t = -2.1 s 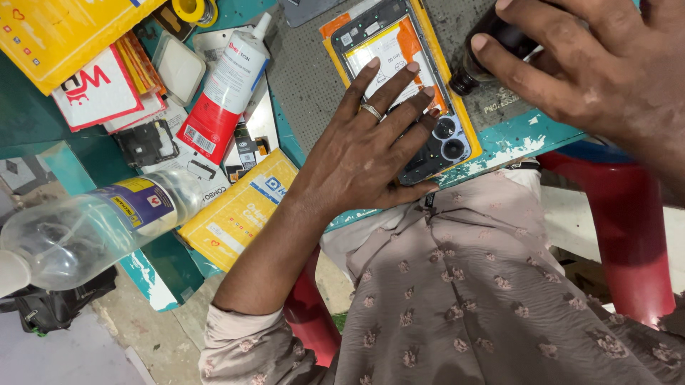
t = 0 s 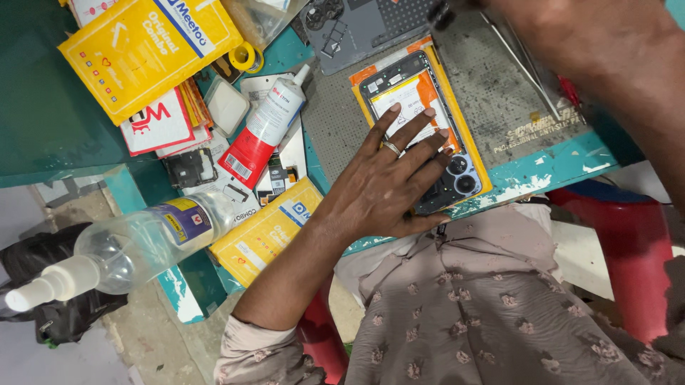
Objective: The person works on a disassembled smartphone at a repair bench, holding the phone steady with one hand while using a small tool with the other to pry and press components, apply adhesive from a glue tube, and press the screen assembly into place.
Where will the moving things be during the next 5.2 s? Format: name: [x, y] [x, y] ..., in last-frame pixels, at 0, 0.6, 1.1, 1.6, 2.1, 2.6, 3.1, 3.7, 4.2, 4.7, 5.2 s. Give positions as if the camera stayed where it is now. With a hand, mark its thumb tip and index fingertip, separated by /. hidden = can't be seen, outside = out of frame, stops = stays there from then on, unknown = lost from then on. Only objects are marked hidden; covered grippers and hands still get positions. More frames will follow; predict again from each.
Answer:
thin metal pry tool: [521, 66] [521, 66] [508, 49] [519, 147] [508, 186] [497, 180] [505, 178] [501, 172] [500, 177] stops

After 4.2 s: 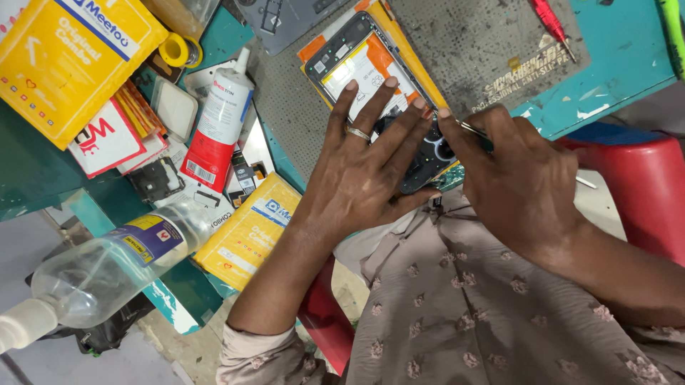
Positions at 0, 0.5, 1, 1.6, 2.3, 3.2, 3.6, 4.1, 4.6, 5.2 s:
thin metal pry tool: [485, 137] [483, 138] [481, 135] [477, 121] [476, 109] [472, 106] [473, 102] [474, 100] [465, 91] [461, 83]
right hand: [476, 150]/[442, 112] [475, 156]/[443, 112] [472, 155]/[444, 111] [470, 139]/[440, 103] [459, 127]/[424, 84] [459, 119]/[420, 76] [457, 117]/[423, 81] [459, 116]/[424, 83] [446, 105]/[419, 76] [446, 102]/[415, 69]

